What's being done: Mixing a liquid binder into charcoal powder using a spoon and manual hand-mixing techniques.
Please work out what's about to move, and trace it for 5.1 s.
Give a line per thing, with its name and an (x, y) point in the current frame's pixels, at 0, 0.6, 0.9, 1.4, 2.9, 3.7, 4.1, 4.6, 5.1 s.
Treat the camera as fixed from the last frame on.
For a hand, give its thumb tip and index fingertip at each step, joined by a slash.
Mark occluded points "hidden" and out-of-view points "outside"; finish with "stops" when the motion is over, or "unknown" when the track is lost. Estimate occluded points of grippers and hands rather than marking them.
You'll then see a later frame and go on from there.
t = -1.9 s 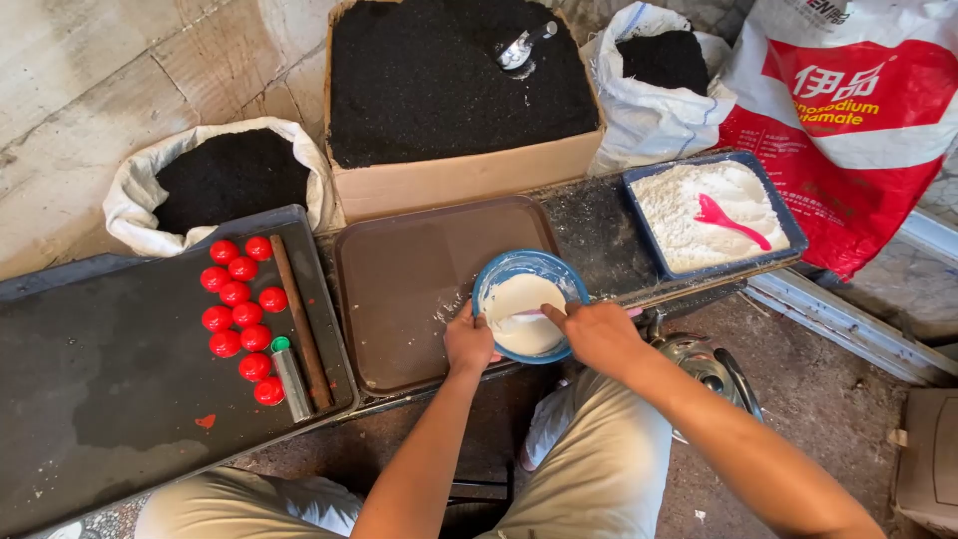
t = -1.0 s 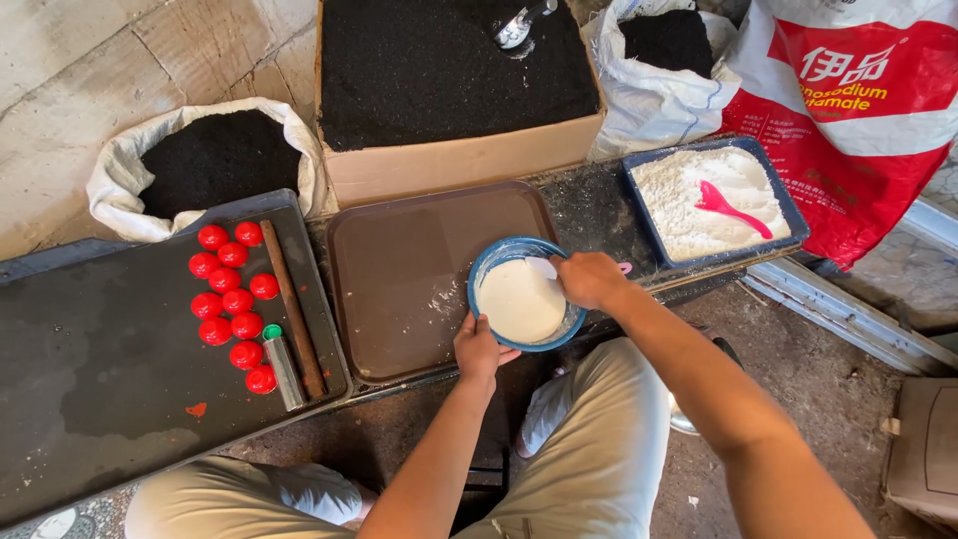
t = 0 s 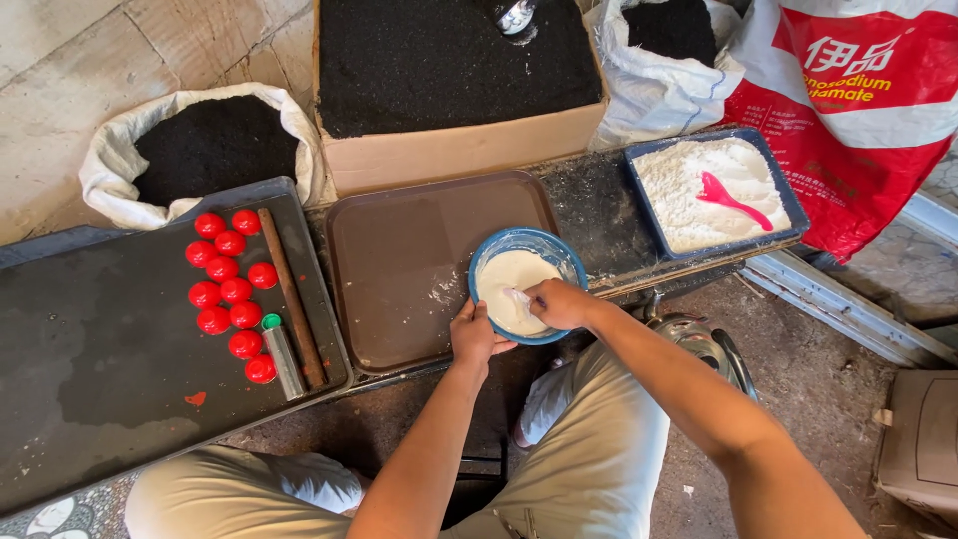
light pink plastic spoon: (528, 298) (541, 293) (577, 274) (564, 264) (530, 299) (579, 267) (556, 261) (556, 254) (540, 274)
left hand: (480, 304)/(475, 295) (478, 298)/(475, 293) (478, 298)/(473, 293) (475, 298)/(473, 294) (480, 307)/(479, 302) (479, 300)/(474, 301) (470, 287)/(471, 282) (487, 302)/(471, 286) (485, 300)/(471, 286)
right hand: (528, 306)/(526, 311) (549, 299)/(537, 294) (583, 279)/(570, 268) (579, 275)/(562, 259) (530, 304)/(519, 297) (588, 269)/(571, 252) (567, 273)/(552, 254) (559, 254)/(550, 246) (541, 271)/(530, 266)

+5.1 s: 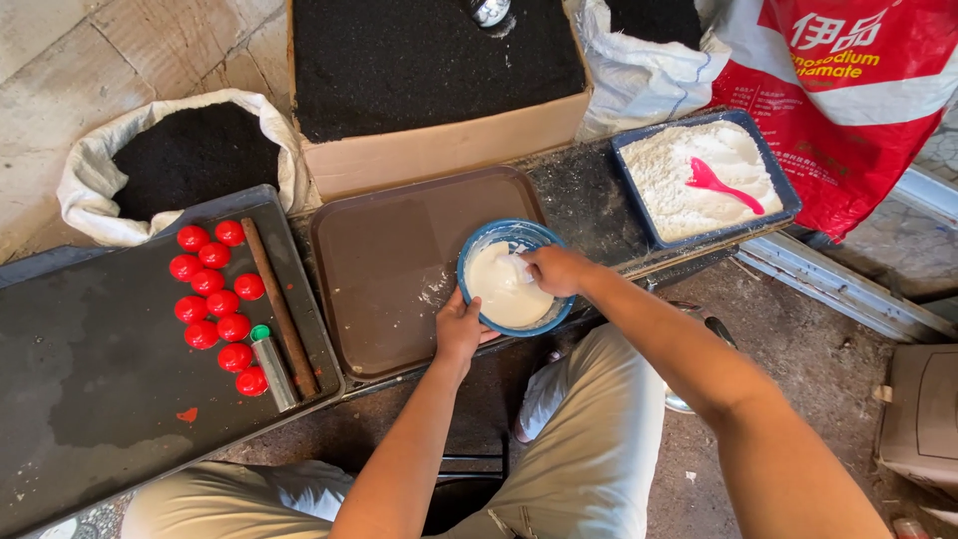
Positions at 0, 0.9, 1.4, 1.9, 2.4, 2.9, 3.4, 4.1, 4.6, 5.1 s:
light pink plastic spoon: (528, 269) (532, 295) (572, 265) (565, 259) (561, 269) (549, 295) (520, 288) (553, 279) (572, 254) (551, 252)
left hand: (474, 299)/(459, 285) (469, 292)/(463, 282) (471, 293)/(463, 287) (475, 300)/(469, 294) (474, 303)/(468, 296) (478, 305)/(471, 297) (475, 303)/(469, 296) (475, 300)/(472, 293) (470, 299)/(466, 293) (478, 310)/(473, 302)
right hand: (530, 266)/(519, 261) (534, 295)/(519, 287) (580, 273)/(562, 255) (577, 266)/(566, 245) (565, 275)/(567, 275) (549, 297)/(544, 294) (515, 294)/(512, 285) (560, 287)/(544, 271) (582, 260)/(570, 238) (566, 264)/(550, 244)

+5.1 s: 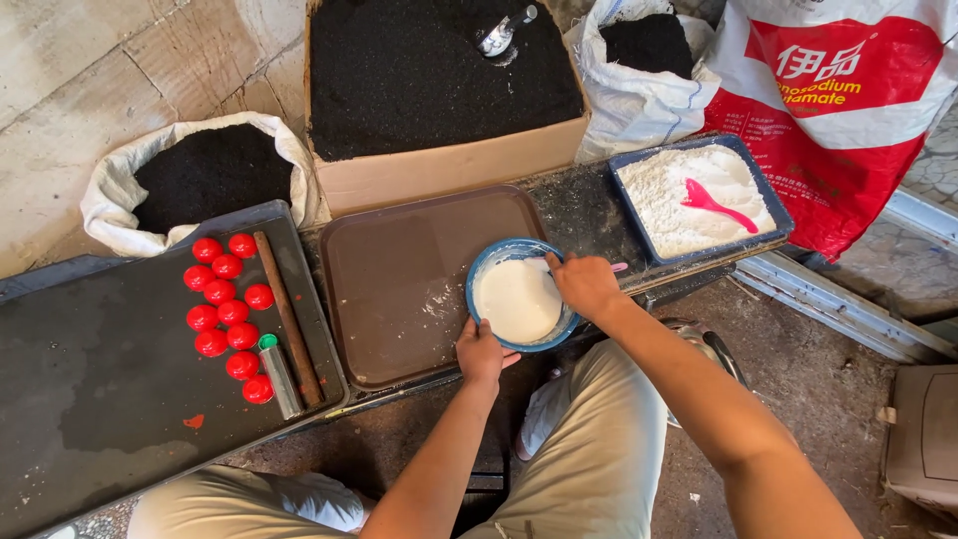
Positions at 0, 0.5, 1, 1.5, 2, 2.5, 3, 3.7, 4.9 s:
blue bowl: (524, 295) (522, 296) (523, 296) (523, 296) (514, 300) (513, 299) (508, 286) (505, 283) (500, 297)
light pink plastic spoon: (552, 266) (555, 286) (527, 304) (524, 307) (562, 271) (534, 264) (528, 257) (509, 277) (523, 266)
left hand: (482, 322)/(477, 314) (480, 322)/(475, 315) (479, 319)/(475, 313) (472, 305)/(469, 301) (462, 298)/(462, 295) (485, 333)/(462, 319) (482, 322)/(453, 300) (471, 314)/(451, 289) (454, 324)/(440, 308)
right hand: (567, 278)/(552, 259) (555, 281)/(550, 282) (529, 311)/(524, 310) (528, 307)/(516, 305) (569, 274)/(554, 259) (554, 279)/(537, 263) (544, 273)/(531, 255) (513, 281)/(503, 276) (538, 278)/(525, 259)

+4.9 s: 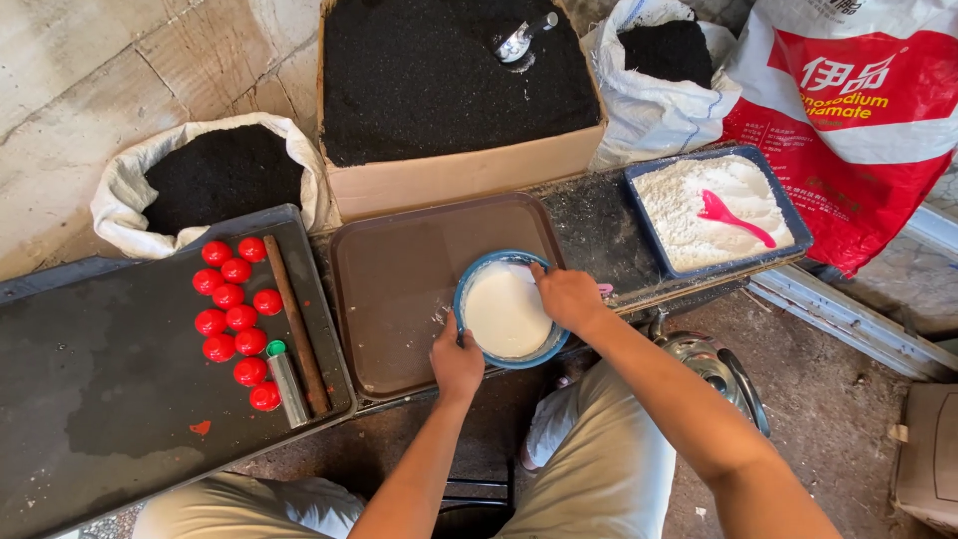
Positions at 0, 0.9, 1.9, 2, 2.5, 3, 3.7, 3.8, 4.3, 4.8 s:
light pink plastic spoon: (536, 277) (515, 310) (551, 291) (543, 293) (530, 308) (527, 318) (574, 280) (575, 279) (572, 278) (567, 273)
left hand: (465, 334)/(450, 317) (466, 320)/(455, 299) (450, 315)/(446, 306) stops
right hand: (552, 290)/(538, 269) (517, 313)/(505, 304) (571, 305)/(561, 294) (560, 306)/(556, 302) (530, 307)/(530, 310) (532, 323)/(525, 320) (581, 289)/(572, 271) (580, 289)/(571, 270) stops

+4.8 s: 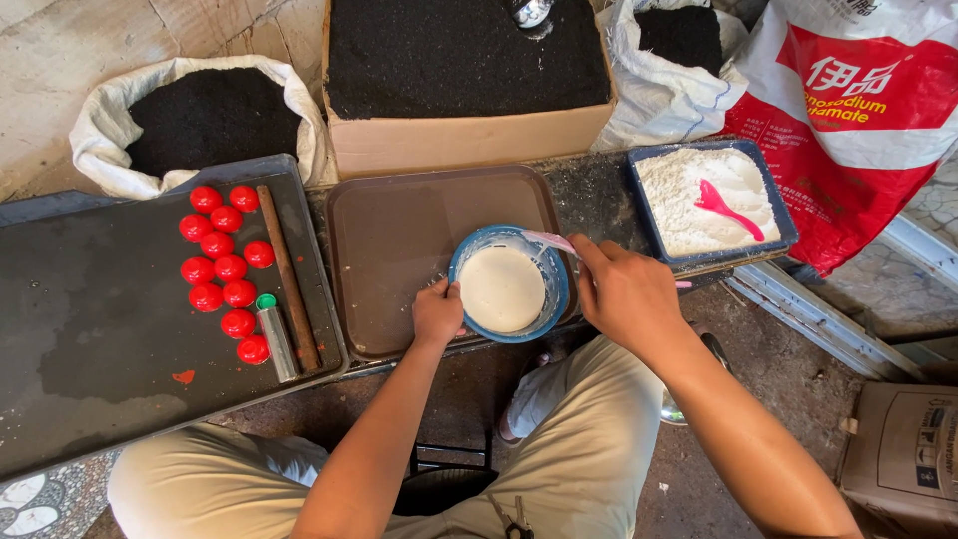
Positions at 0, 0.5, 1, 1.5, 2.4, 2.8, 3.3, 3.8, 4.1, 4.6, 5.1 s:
blue bowl: (509, 284) (506, 283) (507, 284) (507, 283) (584, 226) (609, 227) stops
light pink plastic spoon: (570, 247) (545, 290) (557, 286) (665, 227) stops
left hand: (454, 285)/(451, 282) (453, 284)/(450, 281) (454, 285)/(450, 283) (453, 283)/(444, 265) (531, 220)/(523, 199) (563, 216)/(556, 198) (561, 217)/(553, 201) (513, 247)/(507, 258) (474, 284)/(465, 304) (475, 240)/(469, 239) (461, 121)/(461, 119)
right hand: (584, 265)/(574, 245) (553, 295)/(550, 288) (580, 288)/(581, 268) (554, 315)/(564, 308) (631, 258)/(627, 263) (652, 254)/(654, 254) (651, 257)/(659, 258) (582, 280)/(578, 277) (529, 295)/(533, 297) (522, 237)/(526, 228) (552, 62)/(559, 64)

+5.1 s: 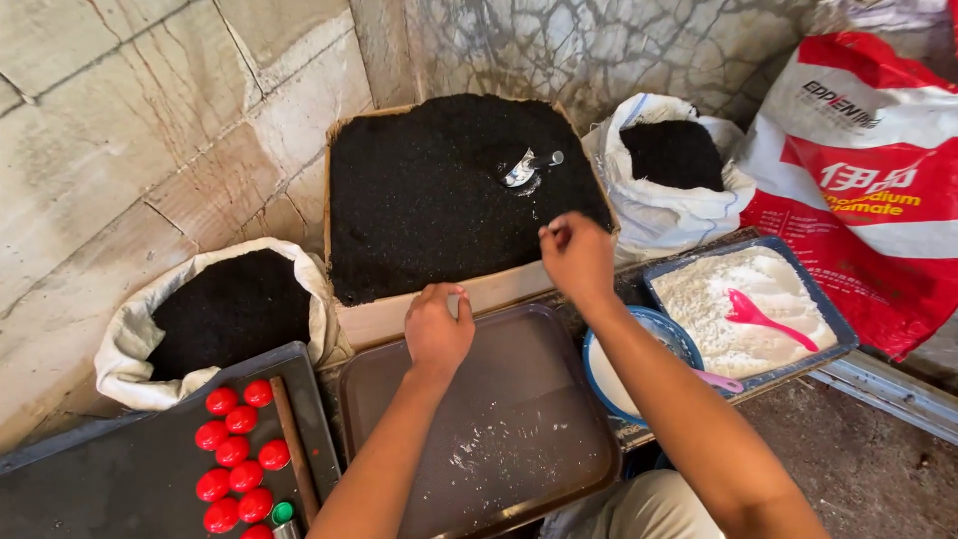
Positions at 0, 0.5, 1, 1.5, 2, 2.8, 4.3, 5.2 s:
metal scoop: (524, 171) (519, 171) (530, 176) (536, 230) (519, 224) (518, 208) (523, 228) (513, 440)
left hand: (461, 298)/(461, 294) (447, 300)/(440, 287) (441, 306)/(440, 290) (445, 308)/(442, 290) (448, 309)/(442, 291) (448, 309)/(442, 291) (446, 314)/(440, 291) (455, 460)/(448, 436)
right hand: (544, 232)/(552, 232) (539, 174)/(550, 171) (550, 190)/(559, 188) (562, 253)/(566, 240) (538, 246)/(544, 237) (536, 231)/(546, 221) (544, 256)/(553, 243) (544, 473)/(549, 453)

